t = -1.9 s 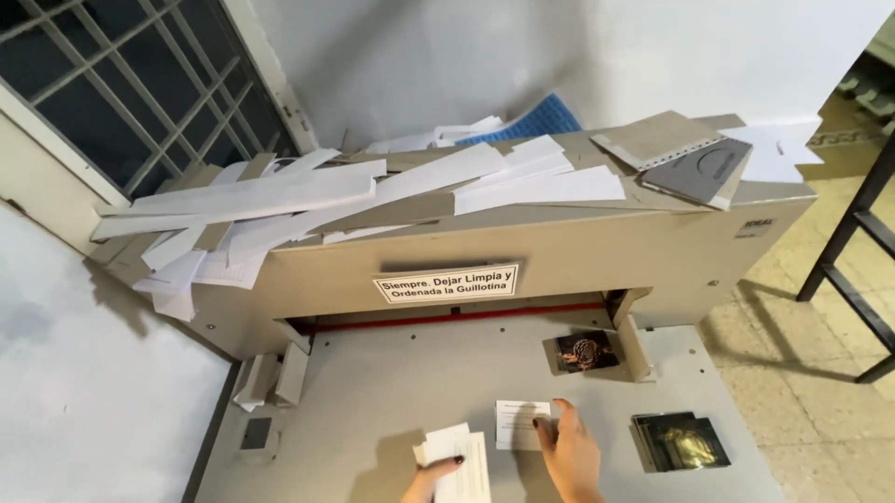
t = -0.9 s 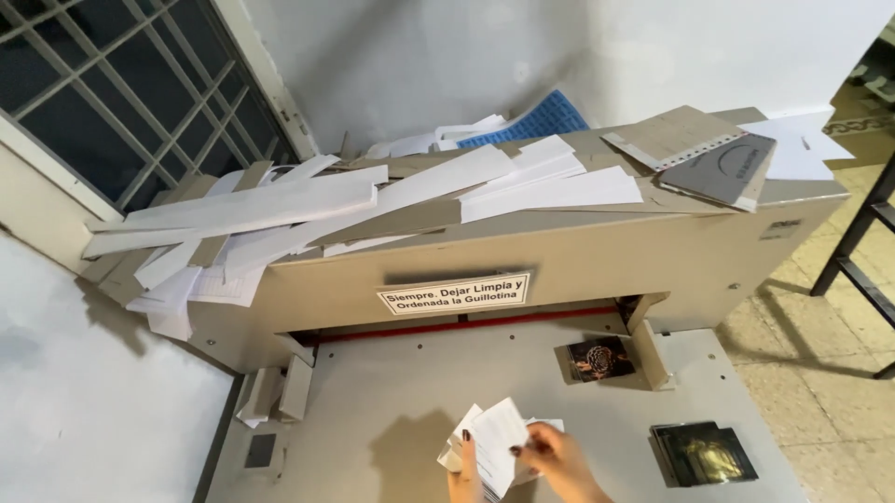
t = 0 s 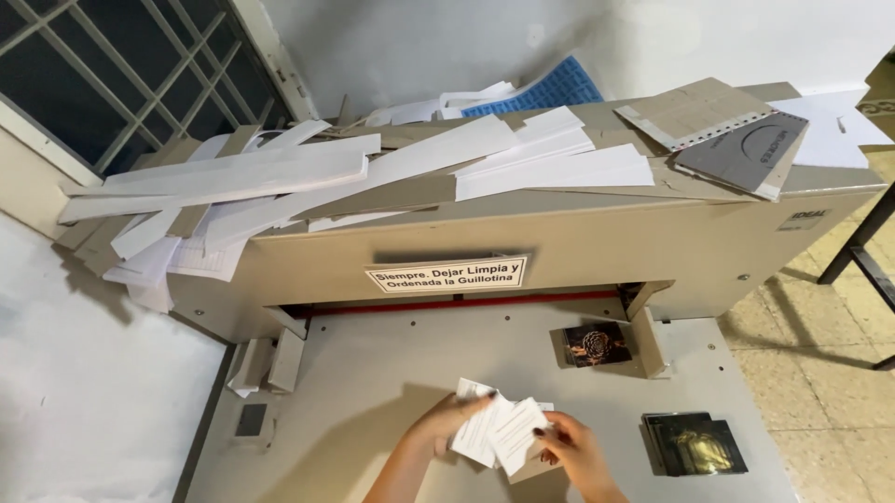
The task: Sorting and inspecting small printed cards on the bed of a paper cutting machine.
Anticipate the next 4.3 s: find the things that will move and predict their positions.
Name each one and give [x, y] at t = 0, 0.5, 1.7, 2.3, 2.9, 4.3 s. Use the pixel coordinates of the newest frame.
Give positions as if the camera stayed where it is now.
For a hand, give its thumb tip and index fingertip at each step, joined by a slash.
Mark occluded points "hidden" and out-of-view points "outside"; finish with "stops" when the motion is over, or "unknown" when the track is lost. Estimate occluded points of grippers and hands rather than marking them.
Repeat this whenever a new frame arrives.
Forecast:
left hand: [496, 400]/[492, 415] [504, 429]/[507, 411] [489, 426]/[491, 402] [509, 425]/[507, 398] [488, 419]/[488, 401] [477, 422]/[473, 403]
right hand: [536, 437]/[534, 419] [525, 444]/[527, 433] [576, 428]/[573, 433] [535, 428]/[535, 416] [571, 415]/[570, 424] [562, 443]/[573, 427]

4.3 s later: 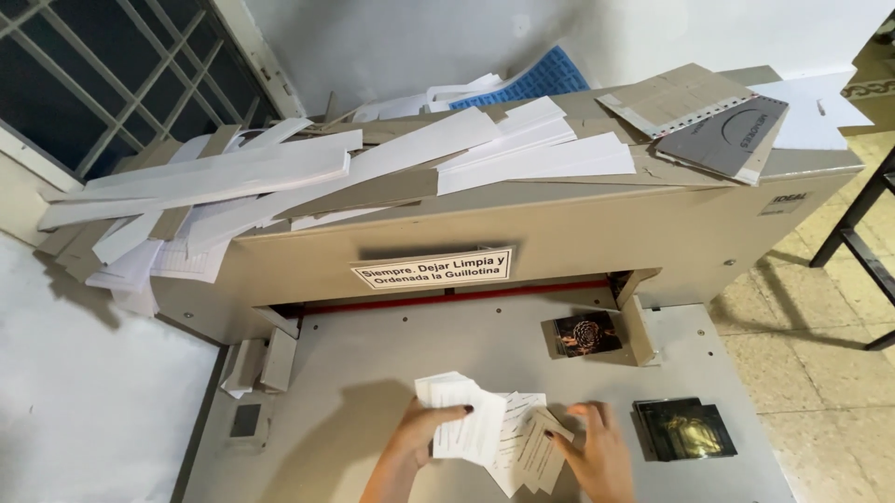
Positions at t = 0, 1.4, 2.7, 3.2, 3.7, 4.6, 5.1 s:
stack of white printed cards: [463, 418] [467, 413] [470, 418] [491, 420] [490, 414] [477, 434] [462, 419]
left hand: [468, 415]/[464, 397] [474, 395]/[475, 391] [472, 394]/[472, 396] [498, 395]/[503, 406] [511, 416]/[505, 404] [489, 425]/[487, 407] [473, 411]/[469, 394]
right hand: [553, 432]/[564, 416] [543, 430]/[550, 433] [563, 430]/[563, 427] [542, 439]/[542, 439] [536, 432]/[532, 434] [527, 426]/[513, 412] [563, 452]/[571, 457]

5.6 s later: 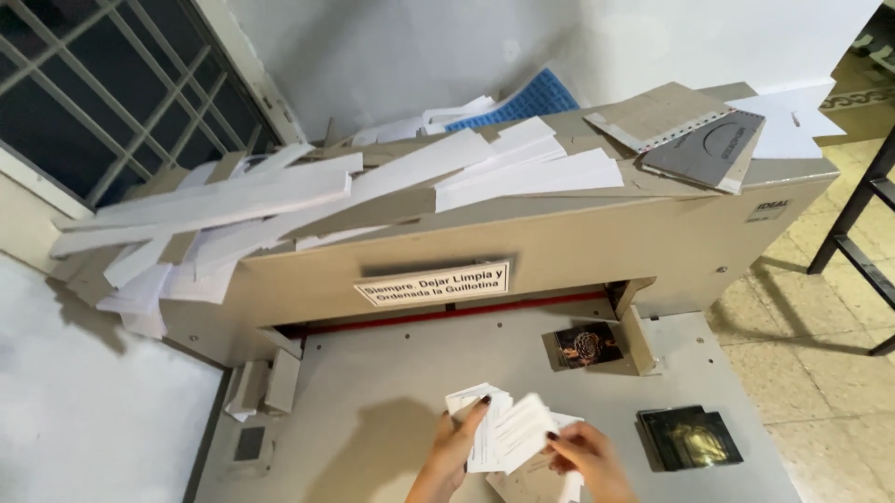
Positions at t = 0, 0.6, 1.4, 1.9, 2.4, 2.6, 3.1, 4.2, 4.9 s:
stack of white printed cards: [481, 423] [499, 433] [498, 435] [467, 420] [487, 436] [473, 425] [501, 450] [474, 449] [489, 468]
left hand: [486, 404]/[489, 406] [508, 415]/[509, 413] [513, 434]/[510, 412] [479, 425]/[471, 399] [505, 431]/[502, 417] [461, 406]/[490, 400] [474, 463]/[511, 421] [481, 475]/[481, 453] [500, 479]/[479, 451]
right hand: [548, 440]/[554, 445] [545, 440]/[554, 447] [551, 432]/[553, 435] [559, 459]/[595, 478] [558, 445]/[564, 460] [553, 471]/[587, 486] [529, 438]/[522, 422] [518, 453]/[514, 450] [568, 455]/[555, 444]

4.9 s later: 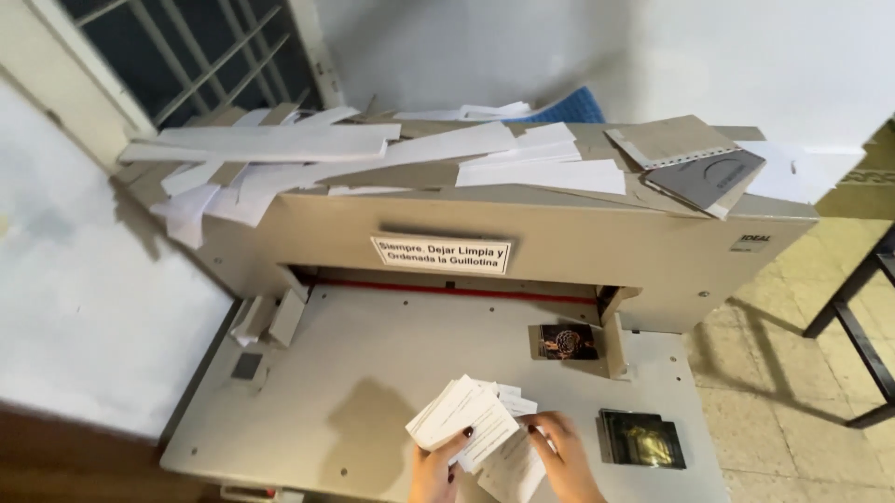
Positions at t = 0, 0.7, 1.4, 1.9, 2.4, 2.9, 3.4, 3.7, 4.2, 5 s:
stack of white printed cards: [460, 422] [458, 417] [465, 411] [428, 409] [404, 407] [399, 414] stops
left hand: [468, 431]/[454, 407] [466, 429]/[451, 404] [465, 412]/[468, 413] [428, 405]/[432, 406] [406, 405]/[357, 394] [515, 439]/[490, 379] [509, 452]/[490, 391] [508, 458]/[496, 409] [512, 467]/[516, 441] [509, 481]/[508, 435]
right hand: [533, 429]/[523, 419] [559, 401]/[549, 375] [510, 418]/[506, 401] [564, 419]/[562, 401] [550, 462]/[550, 447] [513, 478]/[515, 394] [521, 446]/[512, 395] [545, 429]/[528, 409] [550, 432]/[547, 427] [553, 466]/[553, 449]

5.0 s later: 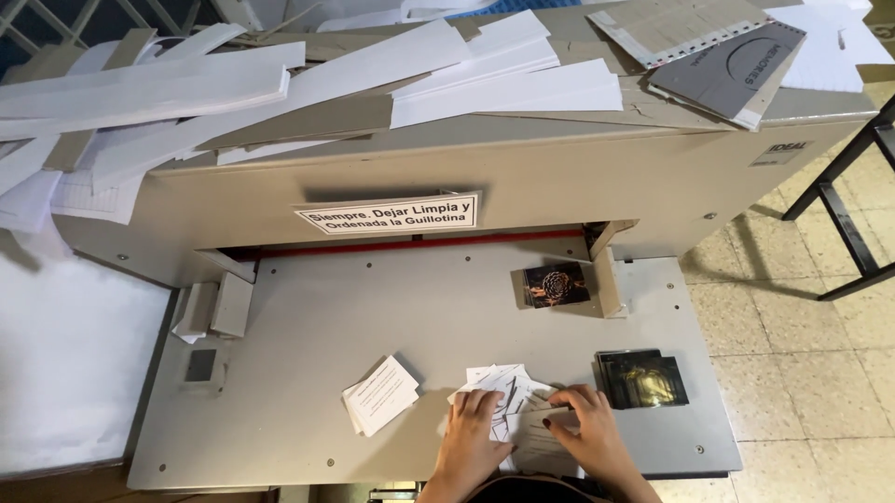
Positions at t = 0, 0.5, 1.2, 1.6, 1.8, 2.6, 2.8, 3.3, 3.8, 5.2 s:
left hand: [507, 445]/[501, 398] [525, 450]/[530, 394] [514, 445]/[506, 430] [507, 447]/[501, 413] [504, 451]/[501, 432] [503, 426]/[508, 427] [509, 436]/[526, 404] [498, 430]/[498, 428] [485, 415]/[498, 402] [509, 439]/[519, 426]
right hand: [551, 422]/[549, 404] [555, 429]/[552, 411] [551, 446]/[550, 423] [539, 457]/[543, 411] [540, 456]/[543, 417] [542, 469]/[545, 456] [552, 463]/[554, 454] [544, 459]/[549, 455] [533, 460]/[549, 455] [539, 448]/[555, 451]

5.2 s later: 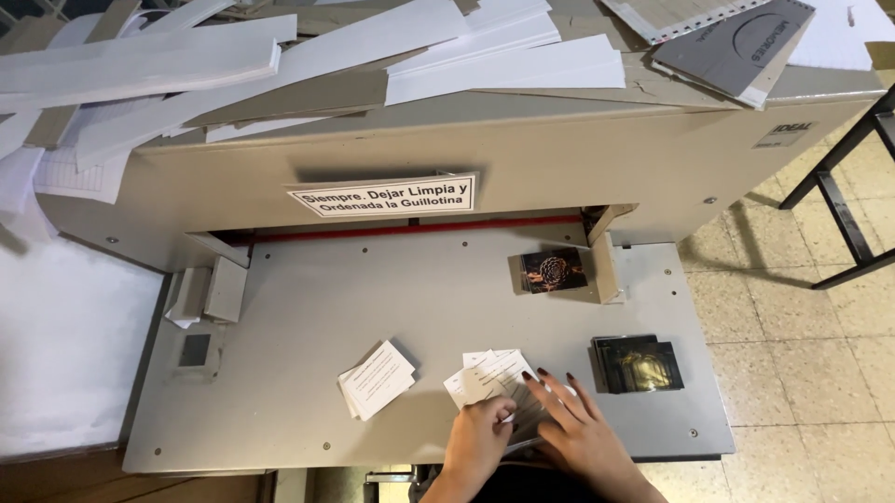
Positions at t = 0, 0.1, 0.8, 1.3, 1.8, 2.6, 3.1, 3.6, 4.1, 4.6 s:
loose pile of white printed cards: [501, 393] [501, 392] [502, 402] [498, 408] [501, 398] [511, 423] [524, 434] [521, 409] [513, 368] [502, 358]
left hand: [505, 424]/[516, 411] [509, 422]/[521, 413] [496, 427]/[503, 400] [494, 465]/[460, 367] [494, 443]/[470, 348] [503, 413]/[491, 384] [509, 435]/[504, 417] [505, 423]/[504, 405] [494, 363]/[497, 357] [480, 337]/[483, 331]
right hand: [535, 432]/[551, 435] [539, 431]/[553, 435] [535, 437]/[541, 426] [525, 422]/[515, 387] [512, 414]/[508, 390] [518, 421]/[521, 386] [548, 440]/[546, 429] [539, 420]/[535, 406] [528, 360]/[528, 347] [499, 356]/[506, 335]

